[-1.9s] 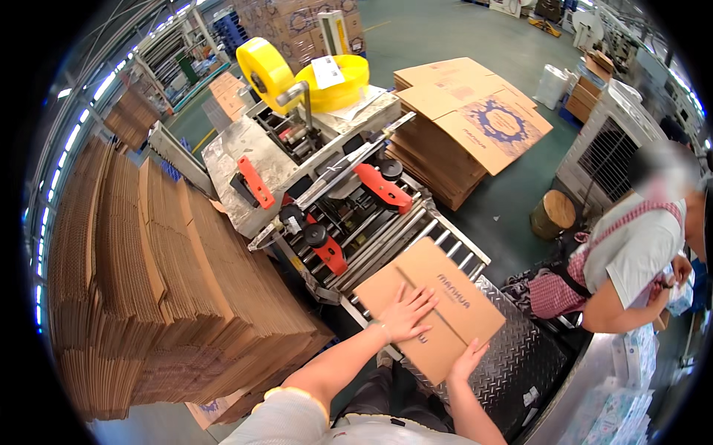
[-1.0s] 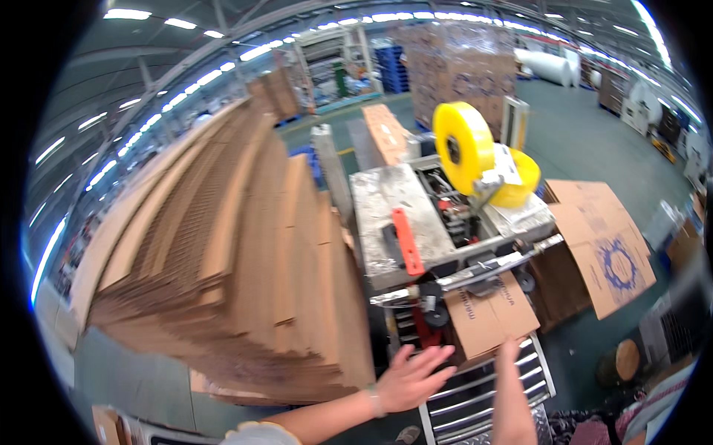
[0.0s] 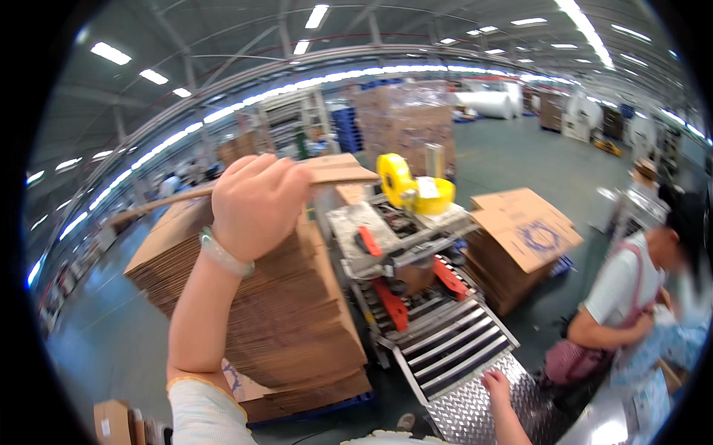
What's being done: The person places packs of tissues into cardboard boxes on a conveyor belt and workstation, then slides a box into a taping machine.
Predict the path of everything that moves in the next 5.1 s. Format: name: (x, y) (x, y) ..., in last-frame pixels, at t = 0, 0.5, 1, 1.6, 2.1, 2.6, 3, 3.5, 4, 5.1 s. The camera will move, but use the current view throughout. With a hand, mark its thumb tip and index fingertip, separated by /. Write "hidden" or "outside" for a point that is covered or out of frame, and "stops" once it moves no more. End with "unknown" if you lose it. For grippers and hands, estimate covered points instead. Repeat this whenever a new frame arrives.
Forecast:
brown cardboard box with blue logo: (262, 181) (500, 353) (508, 399) (525, 419) (510, 435) (484, 400) (511, 422) (519, 417) (508, 425) (508, 425)
left hand: (315, 189)/(301, 180) (423, 222)/(431, 218) (497, 346)/(508, 328) (489, 422)/(505, 404) (472, 443)/(492, 423) (450, 354)/(455, 337) (461, 374)/(458, 388) (464, 373)/(467, 371) (566, 439)/(579, 438) (472, 433)/(489, 421)
right hand: (482, 377)/(484, 374) (540, 423)/(551, 430) (501, 433)/(504, 428) outside (522, 411)/(527, 399) (519, 417)/(521, 427) (470, 391)/(471, 396) outside unknown

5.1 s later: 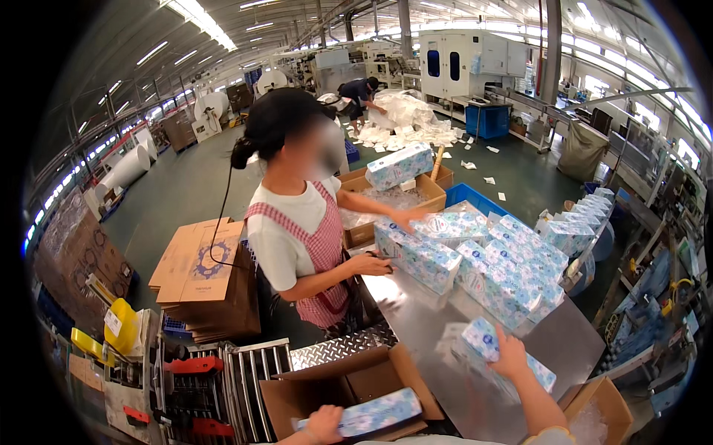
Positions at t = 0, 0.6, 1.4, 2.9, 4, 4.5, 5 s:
blue floral tissue pack: (507, 358) (362, 396) (417, 380) hidden hidden hidden hidden
blue floral tissue pack: (362, 415) (369, 427) (432, 395) hidden hidden hidden hidden
blue floral tissue pack: (496, 289) (496, 289) (493, 305) (368, 394) (366, 392) stops
blue floral tissue pack: (515, 273) (515, 273) (515, 273) (394, 429) (387, 425) stops
small clear plastic piece: hidden hidden hidden hidden hidden (588, 429) (379, 388)
left hand: (351, 431)/(343, 412) (362, 440)/(360, 430) (477, 337)/(491, 316) (398, 443)/(391, 420) (385, 410)/(368, 386) (397, 395)/(394, 387) (366, 403)/(363, 390)
right hand: (490, 367)/(502, 328) (356, 407)/(323, 403) (494, 353)/(505, 321) (393, 400)/(363, 405) outside (590, 425)/(590, 421) (386, 394)/(384, 387)

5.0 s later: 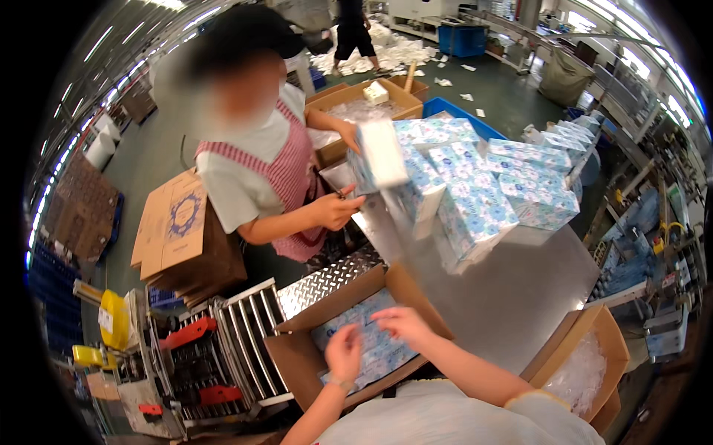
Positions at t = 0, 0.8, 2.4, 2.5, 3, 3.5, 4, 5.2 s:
brown cardboard box with blue logo: (356, 339) (356, 339) (356, 339) (356, 339) (348, 352) (271, 368) (225, 380) (142, 379)
blue floral tissue pack: (466, 211) (467, 234) (342, 315) (343, 315) (327, 325) (327, 325) (327, 325) hidden
blue floral tissue pack: (488, 191) (488, 191) (354, 346) (357, 345) (356, 352) (356, 352) (356, 352) hidden
left hand: (359, 338)/(354, 324) (464, 259)/(481, 236) (358, 357)/(338, 336) (356, 355)/(335, 335) (311, 361)/(292, 352) (257, 381)/(249, 373) (261, 385)/(243, 366) (208, 363)/(192, 354)
right hand: (378, 327)/(375, 319) (481, 285)/(488, 254) (354, 328)/(331, 316) (352, 332)/(331, 317) (385, 302)/(380, 281) (349, 336)/(353, 322) (289, 369)/(281, 341) (221, 330)/(228, 318)

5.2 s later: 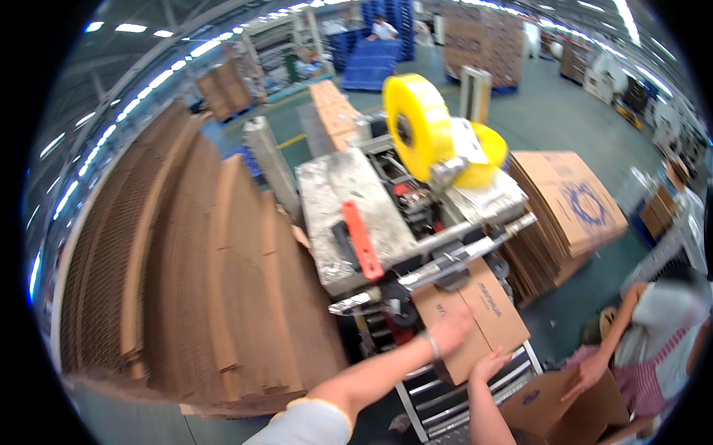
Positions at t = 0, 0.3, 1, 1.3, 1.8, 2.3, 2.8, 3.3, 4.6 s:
brown cardboard box with blue logo: (470, 317) (442, 333) outside hidden hidden hidden hidden hidden hidden
left hand: (462, 341)/(471, 314) (324, 415)/(331, 406) unknown
right hand: (502, 346)/(514, 349) (490, 318)/(482, 317) (465, 443)/(460, 441) outside outside outside outside outside outside

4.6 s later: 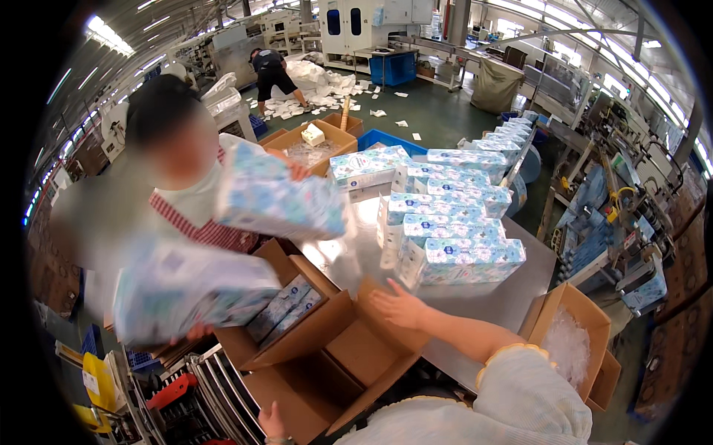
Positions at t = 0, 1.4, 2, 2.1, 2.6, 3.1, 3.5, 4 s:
blue floral tissue pack: (470, 260) (459, 293) (335, 375) (350, 381) (350, 365) (350, 365) (350, 365) hidden
blue floral tissue pack: (451, 230) (335, 333) (363, 399) (373, 380) (373, 380) (373, 380) (373, 380) hidden
blue floral tissue pack: (437, 209) (437, 209) (437, 209) (437, 209) (437, 209) (430, 263) (410, 282) (378, 379)
blue floral tissue pack: (468, 195) (468, 195) (468, 195) (468, 195) (468, 195) (519, 259) (484, 297) (291, 399)
left hand: (276, 405)/(275, 403) (336, 381)/(308, 353) (355, 420)/(338, 401) (351, 418)/(341, 410) (417, 271)/(420, 254) (405, 280)/(423, 259) (365, 344)/(355, 310) (379, 408)/(368, 388)
right hand: (378, 325)/(371, 308) (454, 292)/(468, 270) (341, 377)/(311, 374) (355, 381)/(335, 376) (487, 227)/(488, 198) (499, 310)/(504, 269) (491, 288)/(505, 278) (348, 389)/(313, 376)

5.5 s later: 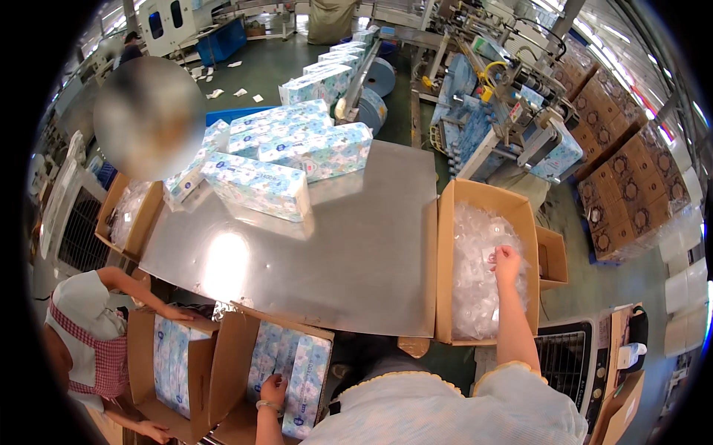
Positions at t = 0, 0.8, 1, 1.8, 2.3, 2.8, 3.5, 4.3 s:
blue floral tissue pack: (256, 186) (256, 186) (256, 186) (255, 200) (229, 231) (269, 375) (282, 377) (282, 377)
blue floral tissue pack: (317, 152) (317, 152) (317, 152) (319, 161) (358, 206) (314, 261) (240, 378) (241, 373)
small clear plastic piece: (494, 258) (472, 257) (447, 240) hidden hidden hidden hidden hidden
left hand: (286, 380)/(280, 374) (269, 362)/(259, 350) (257, 321)/(252, 313) (261, 221)/(259, 187) (204, 294)/(172, 242) (291, 388)/(263, 361) (272, 392)/(242, 389) (276, 444)/outside
right hand: (493, 248)/(490, 249) (468, 253)/(472, 252) (446, 243)/(447, 245) (351, 177)/(345, 138) (370, 233)/(362, 192) (347, 228)/(331, 237) (267, 373)/(240, 359) (277, 321)/(260, 301)

